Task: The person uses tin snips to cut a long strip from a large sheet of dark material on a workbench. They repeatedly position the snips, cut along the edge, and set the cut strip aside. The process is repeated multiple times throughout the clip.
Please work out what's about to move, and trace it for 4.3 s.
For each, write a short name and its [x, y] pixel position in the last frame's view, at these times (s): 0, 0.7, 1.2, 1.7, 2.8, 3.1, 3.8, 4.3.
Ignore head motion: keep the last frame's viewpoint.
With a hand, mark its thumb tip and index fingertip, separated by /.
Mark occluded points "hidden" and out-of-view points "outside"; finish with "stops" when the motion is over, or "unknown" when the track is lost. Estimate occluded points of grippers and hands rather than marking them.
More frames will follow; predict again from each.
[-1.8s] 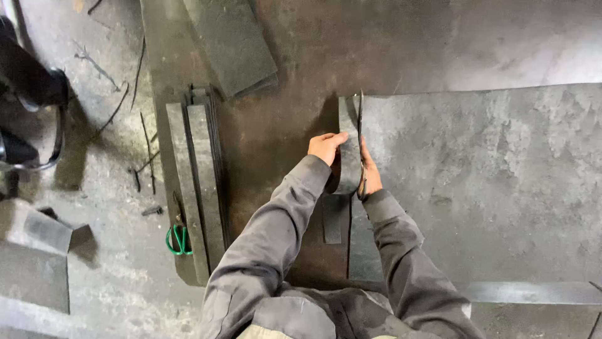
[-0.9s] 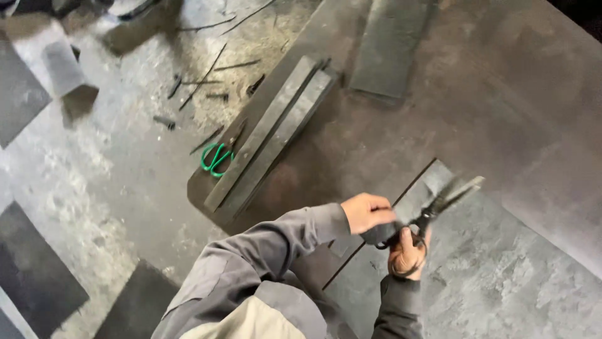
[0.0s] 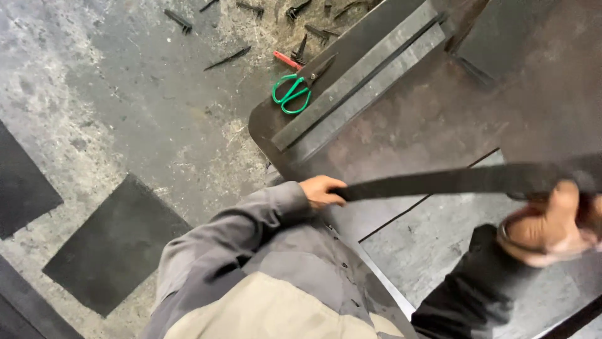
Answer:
large black-handled shears: [574, 196] [484, 78] [461, 53] [455, 129] [378, 238] [367, 236] [372, 262] [371, 249]
large dark rubber sheet: [451, 250] [451, 250] [451, 250] [451, 250] [451, 250] [451, 250] [459, 253] [430, 237]
long dark rubber strip: [451, 181] [386, 107] [371, 102] [356, 93] [374, 54] stops
left hand: [343, 204]/[347, 197] [289, 170]/[286, 163] [288, 173]/[284, 167] [282, 169]/[275, 161] [356, 190]/[350, 185] [360, 196]/[352, 187] [382, 201]/[368, 194] [355, 167]/[346, 160]
right hand: [568, 198]/[584, 195] [443, 89]/[485, 73] [430, 64]/[466, 46] [433, 127]/[461, 123] [373, 241]/[366, 236] [362, 236]/[357, 233] [369, 261]/[359, 252] [371, 245]/[369, 244]

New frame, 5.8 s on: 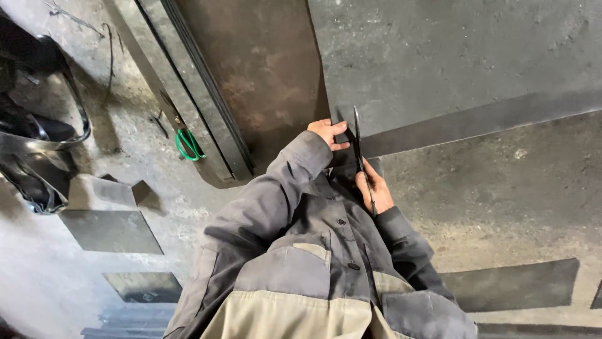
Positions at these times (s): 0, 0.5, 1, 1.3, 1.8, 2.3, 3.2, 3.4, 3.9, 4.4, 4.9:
large black-handled shears: [360, 160] [358, 156] [355, 152] [354, 151] [352, 138] [347, 133] [344, 100] [344, 102] [350, 94] [345, 77] [347, 79]
large dark rubber sheet: [461, 52] [454, 41] [456, 37] [455, 34] [461, 23] outside stops
long dark rubber strip: hidden hidden hidden hidden hidden [337, 129] [339, 114] [336, 113] [343, 105] [338, 99] [338, 83]
left hand: [344, 123]/[344, 120] [341, 122]/[343, 118] [342, 124]/[344, 122] [342, 122]/[344, 122] [335, 117]/[337, 120] [334, 118]/[338, 120] [332, 98]/[335, 101] [331, 99]/[334, 103] [332, 72]/[332, 75] [333, 78]/[337, 82] [328, 40]/[330, 51]
right hand: [357, 175]/[361, 158] [354, 170]/[357, 153] [350, 170]/[354, 154] [350, 172]/[353, 155] [344, 157]/[356, 131] [343, 152]/[350, 124] [340, 129]/[348, 102] [337, 129]/[348, 103] [339, 129]/[351, 96] [334, 109]/[347, 77] [336, 112]/[349, 79]

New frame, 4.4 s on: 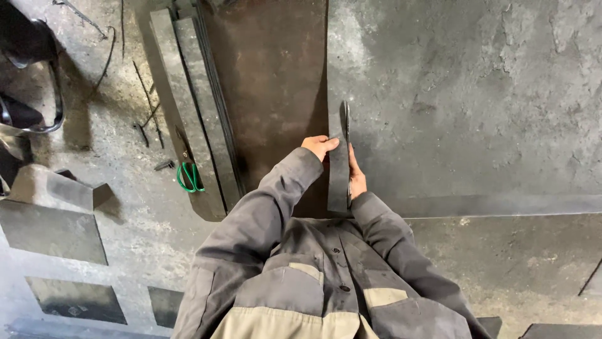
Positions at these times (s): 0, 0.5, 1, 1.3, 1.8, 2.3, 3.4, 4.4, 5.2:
large black-handled shears: [348, 143] [350, 145] [350, 115] [346, 113] [354, 91] [354, 75] [356, 49] [358, 22] [296, 108]
long dark rubber strip: [338, 158] [340, 145] [339, 125] [335, 121] [343, 99] [344, 92] [347, 87] [349, 71] [290, 160]
left hand: [337, 140]/[339, 143] [340, 109]/[339, 116] [338, 109]/[340, 111] [335, 105]/[337, 108] [338, 68]/[341, 72] [340, 67]/[342, 71] [341, 35]/[345, 40] [343, 8]/[347, 17] [317, 169]/[320, 154]
right hand: [334, 169]/[349, 143] [335, 171]/[351, 145] [334, 140]/[348, 113] [335, 133]/[349, 110] [341, 112]/[359, 83] [341, 100]/[356, 73] [345, 75]/[360, 48] [343, 45]/[354, 16] [293, 138]/[290, 111]

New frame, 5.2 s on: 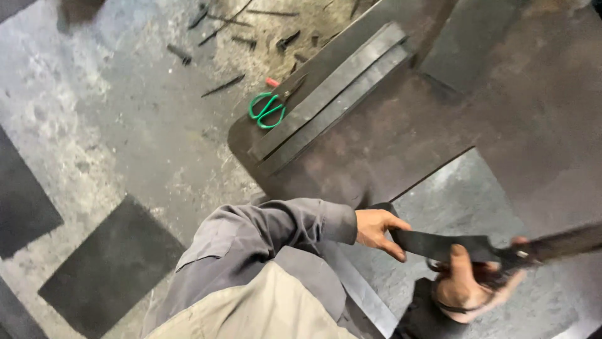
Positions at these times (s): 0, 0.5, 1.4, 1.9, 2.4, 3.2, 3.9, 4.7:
large black-handled shears: [515, 256] [485, 157] [451, 44] [440, 50] [405, 210] [356, 238] [345, 243] [356, 239]
large dark rubber sheet: [470, 282] [470, 282] [470, 282] [470, 282] [470, 282] [464, 250] [442, 261] [445, 259]
long dark rubber strip: [406, 239] [413, 157] [369, 97] [351, 100] [338, 109] [369, 65] stops
left hand: [402, 258]/[407, 249] [307, 188]/[312, 183] [290, 157]/[285, 153] [279, 168]/[269, 165] [299, 168]/[288, 159] [352, 203]/[343, 196] [365, 205]/[357, 202] [371, 212]/[357, 201]

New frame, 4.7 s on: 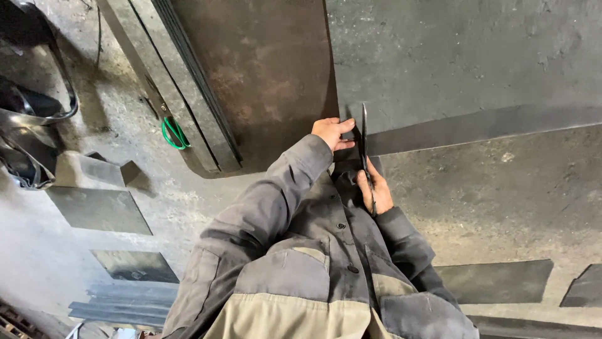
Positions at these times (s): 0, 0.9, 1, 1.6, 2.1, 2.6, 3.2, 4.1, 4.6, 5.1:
large black-handled shears: [365, 160] [359, 157] [359, 156] [360, 154] [358, 129] [358, 131] [354, 97] [353, 65] [350, 69] [350, 34]
large dark rubber sheet: [470, 57] [470, 55] [469, 53] [474, 48] [487, 37] outside stops
long dark rubber strip: hidden hidden hidden hidden [348, 131] [346, 121] [347, 112] [348, 91] [341, 85] [345, 61]
left hand: [351, 121]/[343, 120] [347, 124]/[349, 126] [348, 124]/[349, 126] [343, 106]/[345, 109] [345, 113]/[346, 115] [343, 95]/[344, 100] [342, 94]/[346, 97] [341, 66]/[346, 71] [338, 56]/[342, 62] [337, 34]/[341, 40]
right hand: [358, 174]/[364, 155] [355, 173]/[359, 154] [353, 174]/[359, 154] [352, 173]/[365, 149] [351, 152]/[362, 125] [349, 152]/[361, 126] [346, 125]/[358, 98] [343, 98]/[353, 67] [343, 97]/[355, 65] [338, 68]/[351, 33]

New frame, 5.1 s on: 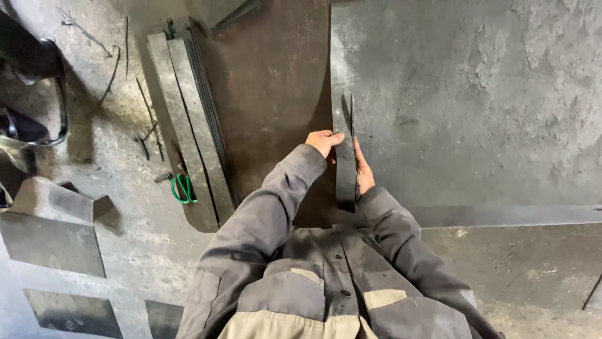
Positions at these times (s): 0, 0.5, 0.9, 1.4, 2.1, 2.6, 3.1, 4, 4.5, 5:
large black-handled shears: [353, 138] [351, 135] [356, 129] [354, 107] [355, 76] [354, 75] [359, 67] [356, 62] [367, 69] [325, 118]
long dark rubber strip: [345, 155] [342, 149] [346, 139] [345, 126] [348, 109] [343, 104] [336, 100] [334, 99] [346, 110] [316, 184]
left hand: [342, 134]/[343, 138] [342, 128]/[343, 134] [341, 101]/[344, 109] [342, 100]/[345, 109] [340, 71]/[343, 76] [341, 63]/[344, 69] [343, 40]/[344, 48] [340, 42]/[344, 46] [354, 61]/[357, 65] [316, 172]/[330, 161]
right hand: [340, 163]/[353, 137] [341, 158]/[355, 134] [340, 152]/[356, 125] [338, 132]/[354, 105] [343, 105]/[356, 76] [342, 100]/[357, 74] [352, 90]/[364, 63] [349, 78]/[357, 52] [359, 81]/[363, 63] [310, 147]/[319, 103]

